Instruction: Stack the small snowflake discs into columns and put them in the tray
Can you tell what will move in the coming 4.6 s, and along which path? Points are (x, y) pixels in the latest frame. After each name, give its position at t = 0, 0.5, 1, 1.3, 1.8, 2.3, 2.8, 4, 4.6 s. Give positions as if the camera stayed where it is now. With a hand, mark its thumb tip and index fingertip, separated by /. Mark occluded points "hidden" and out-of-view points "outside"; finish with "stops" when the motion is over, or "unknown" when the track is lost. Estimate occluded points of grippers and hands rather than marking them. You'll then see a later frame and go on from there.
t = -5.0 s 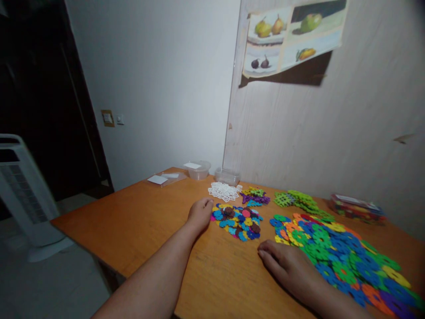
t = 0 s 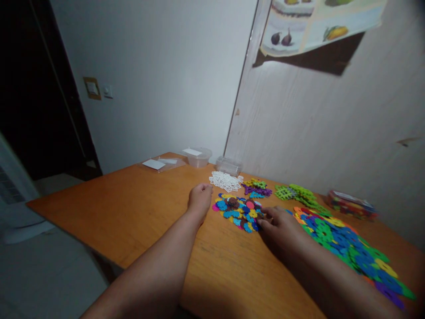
brown snowflake disc: (262, 215) (262, 217) (261, 218) (261, 218) (245, 243) (244, 246) (244, 246) hidden hidden
black snowflake disc: hidden hidden hidden hidden (259, 220) (259, 220) (260, 222) (245, 244) (245, 244)
right hand: (260, 220)/(258, 214) (258, 224)/(257, 223) (258, 224)/(256, 219) (259, 225)/(256, 219) (248, 251)/(246, 250) (258, 227)/(258, 217) (259, 228)/(258, 224) (254, 234)/(254, 234) (260, 230)/(264, 232)

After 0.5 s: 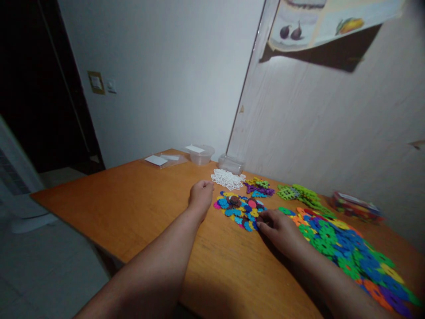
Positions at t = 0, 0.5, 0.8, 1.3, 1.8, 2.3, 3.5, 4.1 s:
brown snowflake disc: (264, 216) (263, 217) (262, 218) (246, 242) (245, 245) (245, 245) hidden hidden
black snowflake disc: hidden hidden hidden (261, 219) (261, 219) (261, 221) (246, 243) (246, 243)
right hand: (260, 224)/(258, 222) (260, 224)/(257, 218) (261, 224)/(258, 219) (249, 250)/(247, 249) (259, 227)/(259, 217) (261, 228)/(260, 224) (255, 234)/(255, 233) (262, 229)/(265, 231)

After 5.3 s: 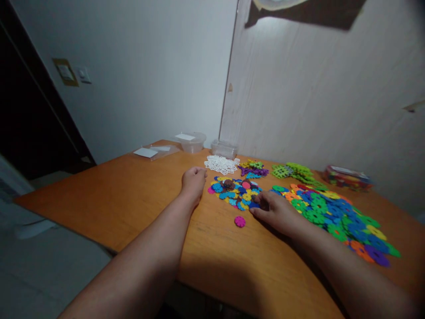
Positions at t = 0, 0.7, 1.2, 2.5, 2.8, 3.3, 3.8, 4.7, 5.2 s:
dark blue snowflake disc: (254, 206) (254, 206) (256, 207) (237, 219) (238, 220) (238, 220) (238, 220) (238, 220) hidden
yellow snowflake disc: hidden hidden hidden hidden hidden hidden (246, 202) (249, 204) (239, 219)
right hand: (253, 209)/(258, 208) (259, 211)/(261, 209) (258, 211)/(263, 212) (247, 215)/(245, 216) (257, 198)/(253, 198) (246, 201)/(249, 201) (248, 204)/(247, 203) (251, 207)/(253, 207) (242, 222)/(243, 221)

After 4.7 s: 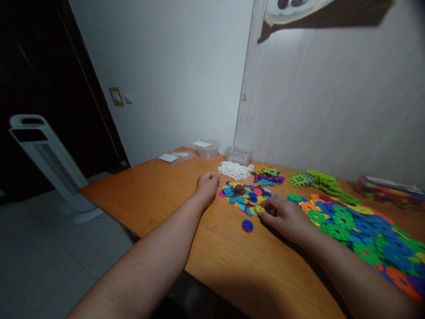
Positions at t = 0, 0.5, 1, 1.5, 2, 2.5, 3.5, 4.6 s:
yellow snowflake disc: (260, 210) (248, 224) (247, 225) (247, 225) hidden hidden hidden hidden
light blue snowflake disc: hidden hidden (259, 211) (252, 221) (249, 225) (249, 225) hidden hidden
yellow snowflake disc: hidden hidden hidden hidden (255, 212) (255, 212) (249, 224) (249, 224)
right hand: (261, 213)/(265, 214) (251, 227)/(251, 226) (261, 214)/(257, 207) (254, 226)/(255, 223) (262, 215)/(258, 210) (257, 216)/(257, 214) (267, 213)/(273, 216) (261, 223)/(264, 222)

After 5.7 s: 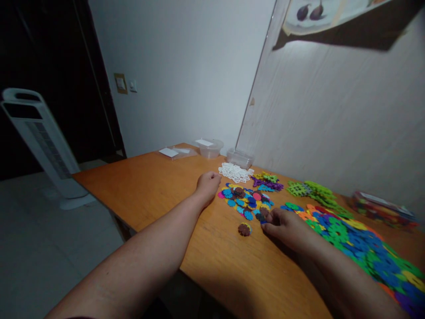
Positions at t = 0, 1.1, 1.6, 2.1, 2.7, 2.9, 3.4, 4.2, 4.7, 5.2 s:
dark blue snowflake disc: (264, 225) (245, 228) (245, 228) (245, 228) (245, 228) hidden hidden hidden hidden hidden
black snowflake disc: hidden hidden hidden (259, 217) (247, 223) (246, 226) (246, 227) hidden hidden hidden
light blue snowflake disc: hidden hidden hidden (248, 214) (248, 214) (248, 214) (249, 214) (246, 226) stops
right hand: (266, 226)/(273, 227) (243, 235)/(245, 229) (249, 225)/(251, 219) (259, 220)/(261, 221) (249, 227)/(254, 226) (249, 225)/(252, 225) (249, 218)/(251, 216) (259, 216)/(255, 216) (263, 211)/(264, 207) (262, 218)/(265, 218)

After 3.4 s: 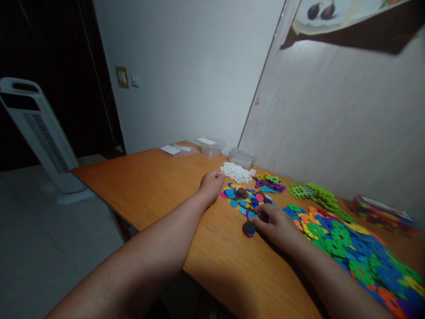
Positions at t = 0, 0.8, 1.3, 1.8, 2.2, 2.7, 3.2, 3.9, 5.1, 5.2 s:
light blue snowflake disc: (251, 214) (249, 227) stops
brown snowflake disc: hidden hidden (268, 212) (267, 216) (266, 219) (260, 226) (259, 227) (259, 227) hidden hidden
yellow snowflake disc: hidden hidden hidden hidden hidden hidden (268, 217) (264, 223) (259, 227) (259, 227)
light blue snowflake disc: hidden hidden (259, 214) (259, 214) (259, 214) (259, 214) (259, 214) (259, 214) (263, 219) (261, 223)
right hand: (251, 218)/(253, 217) (262, 217)/(257, 216) (265, 212)/(266, 208) (264, 219)/(267, 219) (266, 222)/(267, 223) (260, 227)/(264, 228) (270, 221)/(268, 218) (267, 218)/(268, 220) (266, 215)/(270, 219) (264, 220)/(267, 222)

